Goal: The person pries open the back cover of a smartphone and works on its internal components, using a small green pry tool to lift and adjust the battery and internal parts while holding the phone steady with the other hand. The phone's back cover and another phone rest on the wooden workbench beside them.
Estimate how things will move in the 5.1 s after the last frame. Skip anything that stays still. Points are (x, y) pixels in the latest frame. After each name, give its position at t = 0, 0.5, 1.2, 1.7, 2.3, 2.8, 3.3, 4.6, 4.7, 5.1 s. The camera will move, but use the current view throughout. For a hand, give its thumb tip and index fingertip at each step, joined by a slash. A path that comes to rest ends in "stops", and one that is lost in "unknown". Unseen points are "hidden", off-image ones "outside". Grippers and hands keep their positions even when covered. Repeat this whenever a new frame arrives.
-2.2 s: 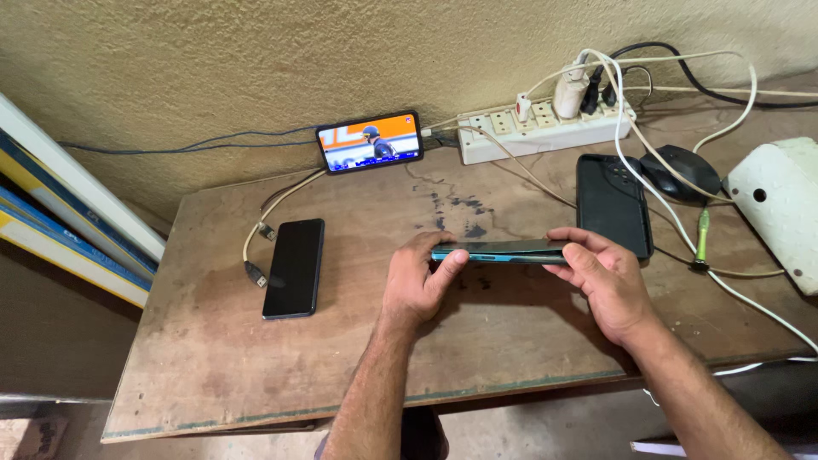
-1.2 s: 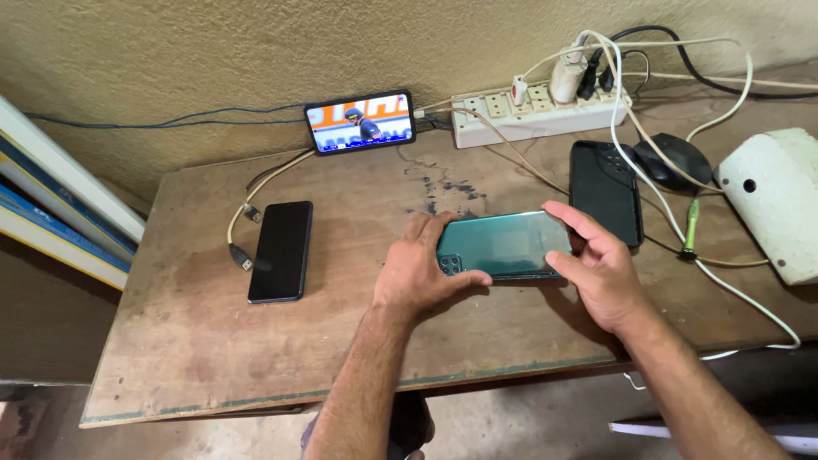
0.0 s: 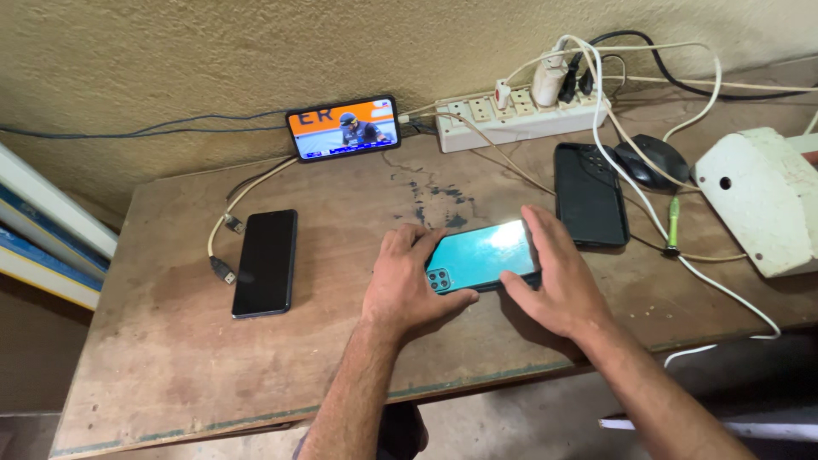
smartphone body with battery and circuit board: (483, 262) (490, 248) (489, 258) (485, 257) (486, 258) (474, 294) stops
teal phone back cover: (482, 256) (497, 279) (492, 303) (497, 300) (496, 301) (501, 301) (417, 208) (437, 221) (437, 221) (439, 207)
small green screwdriver tool: (674, 224) (674, 224) (674, 224) (674, 221) (574, 244) (575, 250) stops
left hand: (470, 299)/(446, 231) (473, 321)/(458, 248) (469, 298)/(444, 249) (455, 271)/(439, 227) (462, 299)/(437, 211) (495, 339)/(476, 267) (416, 209)/(392, 181) (410, 260)/(405, 218) (399, 244)/(380, 215) (407, 226)/(383, 204)
right hand: (506, 273)/(526, 207) (546, 265)/(534, 213) (529, 274)/(514, 249) (646, 246)/(663, 224) (587, 250)/(585, 237) (568, 255)/(560, 250) (564, 261)/(560, 250) (572, 257)/(563, 248) stops

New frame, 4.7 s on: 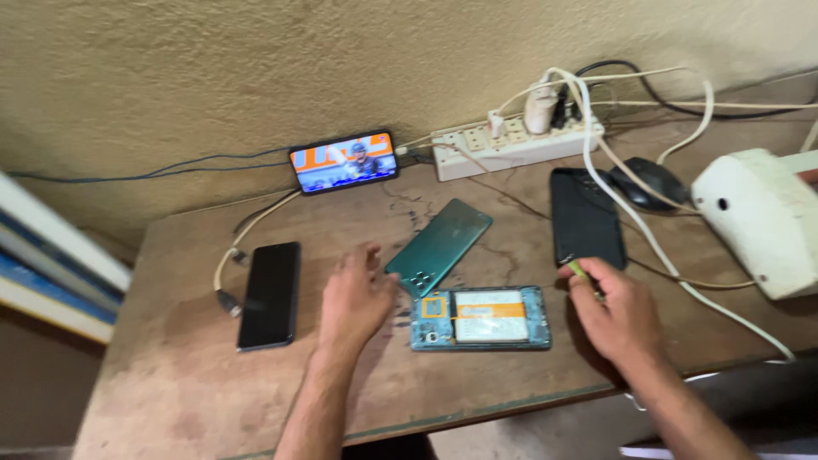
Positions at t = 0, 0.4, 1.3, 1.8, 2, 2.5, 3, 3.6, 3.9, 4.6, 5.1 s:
smartphone body with battery and circuit board: (479, 318) (479, 318) (506, 313) (505, 317) (506, 317) (499, 327) (516, 315) stops
teal phone back cover: (438, 247) (440, 232) (412, 226) stops
small green screwdriver tool: (582, 275) (582, 275) (612, 290) (494, 265) (494, 264) (458, 271) hidden hidden hidden hidden hidden
left hand: (402, 271)/(383, 242) (410, 251)/(386, 230) (486, 369)/(434, 265) (487, 367)/(437, 265) (487, 368)/(441, 264) (487, 366)/(461, 295) (490, 364)/(458, 280) (491, 362)/(454, 277) (492, 363)/(455, 276) (494, 365)/(439, 258) (489, 361)/(447, 274)
right hand: (574, 277)/(566, 267) (576, 277)/(567, 268) (599, 288)/(613, 274) (487, 269)/(507, 225) (489, 268)/(507, 225) (453, 281)/(451, 249) (469, 276)/(463, 259) (481, 285)/(482, 269) (475, 287)/(485, 269) (469, 278)/(476, 260) (473, 284)/(479, 265)

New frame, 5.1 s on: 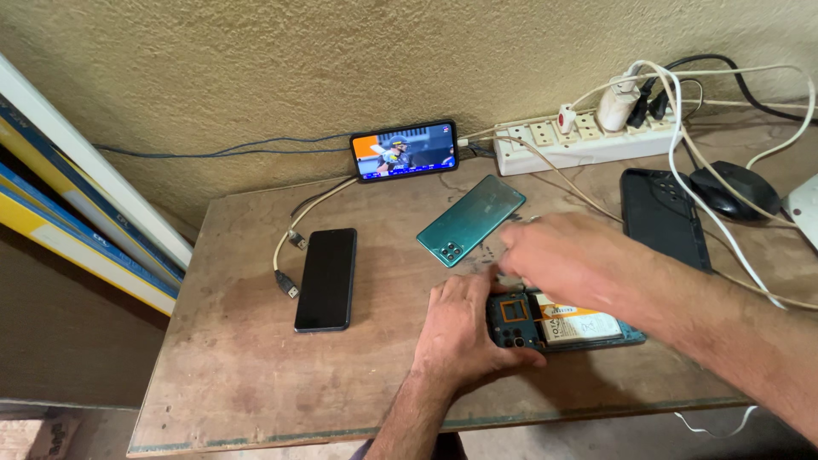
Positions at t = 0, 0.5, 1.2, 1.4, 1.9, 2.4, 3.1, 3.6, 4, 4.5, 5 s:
smartphone body with battery and circuit board: (564, 319) (563, 321) (561, 324) (558, 324) (554, 318) (550, 322) (547, 321) (545, 326) (545, 326) (551, 322) (554, 320)
small green screwdriver tool: hidden (529, 278) (529, 279) (528, 279) (585, 260) (583, 270) (557, 289) (536, 302) (532, 297) (527, 291) (530, 287)
left hand: (538, 365)/(496, 272) (537, 366)/(508, 283) (537, 361)/(512, 293) (525, 303)/(517, 287) (516, 296)/(513, 296) (499, 295)/(500, 289) (513, 349)/(483, 268) (518, 356)/(482, 259) (518, 356)/(490, 262) stops
right hand: (525, 285)/(532, 266) (540, 279)/(531, 273) (531, 292)/(533, 274) (532, 285)/(525, 271) (583, 252)/(595, 239) (588, 266)/(616, 237) (557, 289)/(574, 256) (530, 292)/(522, 258) (511, 277)/(502, 255) (514, 284)/(504, 257) (534, 281)/(516, 260)

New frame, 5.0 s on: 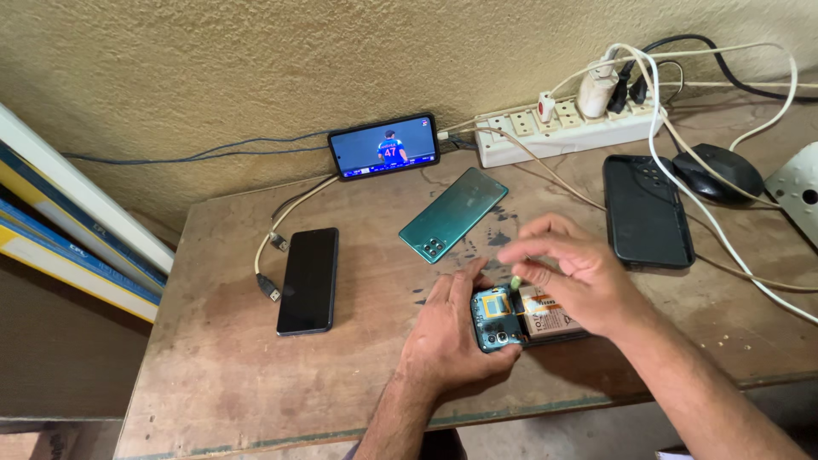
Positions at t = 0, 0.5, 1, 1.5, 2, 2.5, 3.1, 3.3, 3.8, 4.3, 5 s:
smartphone body with battery and circuit board: (542, 312) (541, 313) (543, 311) (543, 311) (542, 312) (541, 311) (530, 313) (544, 308) (522, 316) (514, 315) (519, 330)
small green screwdriver tool: (516, 280) (517, 281) (517, 274) (518, 269) (524, 263) (522, 250) (515, 286) (508, 299) (502, 266) (493, 264) hidden
left hand: (510, 349)/(478, 257) (509, 349)/(477, 259) (509, 353)/(482, 258) (510, 350)/(484, 260) (510, 351)/(474, 254) (513, 354)/(461, 243) (514, 354)/(468, 244) (513, 354)/(473, 246) (513, 351)/(464, 241) (511, 353)/(455, 235) (516, 352)/(472, 259)
right hand: (520, 273)/(501, 253) (523, 272)/(504, 248) (520, 263)/(508, 246) (525, 267)/(511, 247) (530, 269)/(520, 230) (527, 250)/(534, 204) (518, 291)/(527, 244) (511, 301)/(523, 259) (501, 263)/(516, 227) (484, 268)/(491, 238) (487, 278)/(476, 270)

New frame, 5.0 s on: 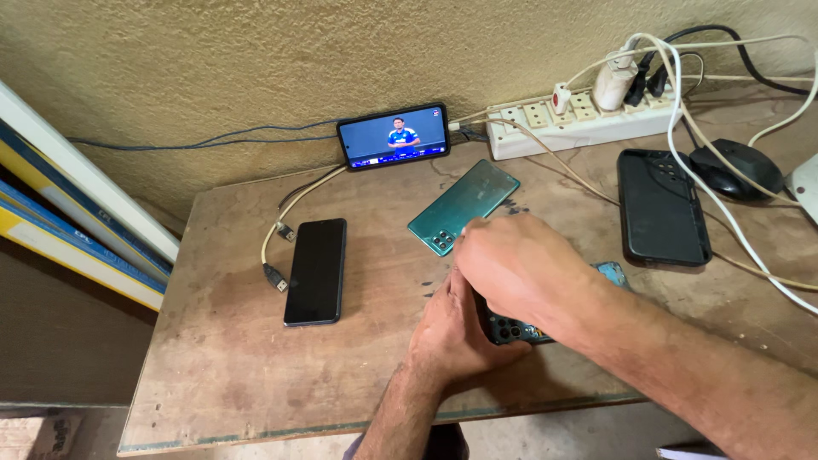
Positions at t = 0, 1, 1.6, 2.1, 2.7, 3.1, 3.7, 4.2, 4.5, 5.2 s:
smartphone body with battery and circuit board: (527, 325) (552, 314) (550, 315) (555, 316) (559, 312) (564, 304) (558, 310) stops
small green screwdriver tool: hidden hidden hidden hidden hidden (533, 256) (567, 265) (579, 258) stops
left hand: (524, 347)/(481, 252) (526, 346)/(462, 230) (529, 347)/(459, 226) (468, 290)/(433, 226) (485, 291)/(479, 285) (489, 288)/(487, 281) (468, 279)/(466, 276) (490, 270)/(488, 265) (512, 285)/(510, 286) (513, 284)/(503, 278)
right hand: (496, 272)/(484, 263) (489, 277)/(479, 266) (491, 270)/(491, 264) (485, 279)/(475, 262) (493, 279)/(504, 264) (544, 259)/(552, 245) (589, 263)/(596, 257) (599, 258)/(610, 252) stops

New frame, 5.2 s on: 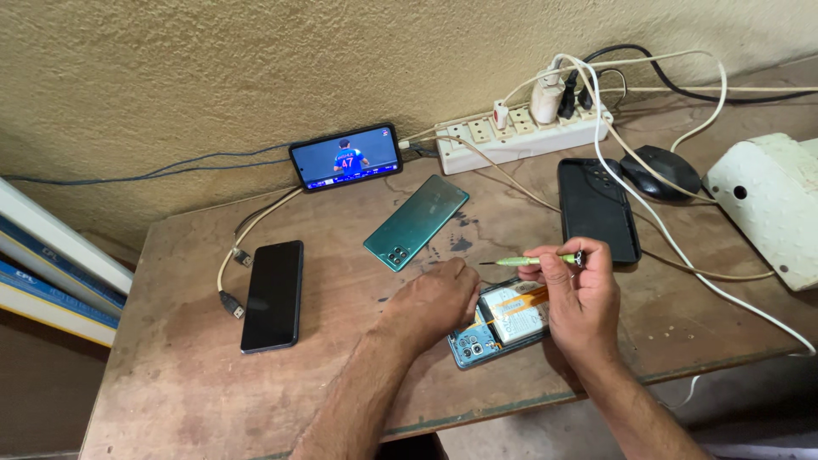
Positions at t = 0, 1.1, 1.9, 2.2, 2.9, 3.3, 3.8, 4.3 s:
smartphone body with battery and circuit board: (513, 317) (513, 317) (513, 317) (513, 317) (506, 318) (507, 316) (516, 307) (524, 303)
small green screwdriver tool: (532, 261) (530, 261) (528, 261) (527, 260) (519, 284) (519, 280) (496, 330) (500, 328)
left hand: (475, 292)/(466, 287) (469, 301)/(467, 294) (466, 289)/(458, 282) (463, 287)/(460, 282) (465, 339)/(454, 294) (453, 342)/(460, 331) (475, 368)/(418, 284) (481, 364)/(425, 280)
right hand: (550, 257)/(559, 251) (548, 258)/(556, 252) (543, 257)/(554, 253) (546, 257)/(555, 252) (524, 275)/(537, 244) (529, 268)/(540, 240) (498, 324)/(506, 293) (497, 324)/(502, 290)

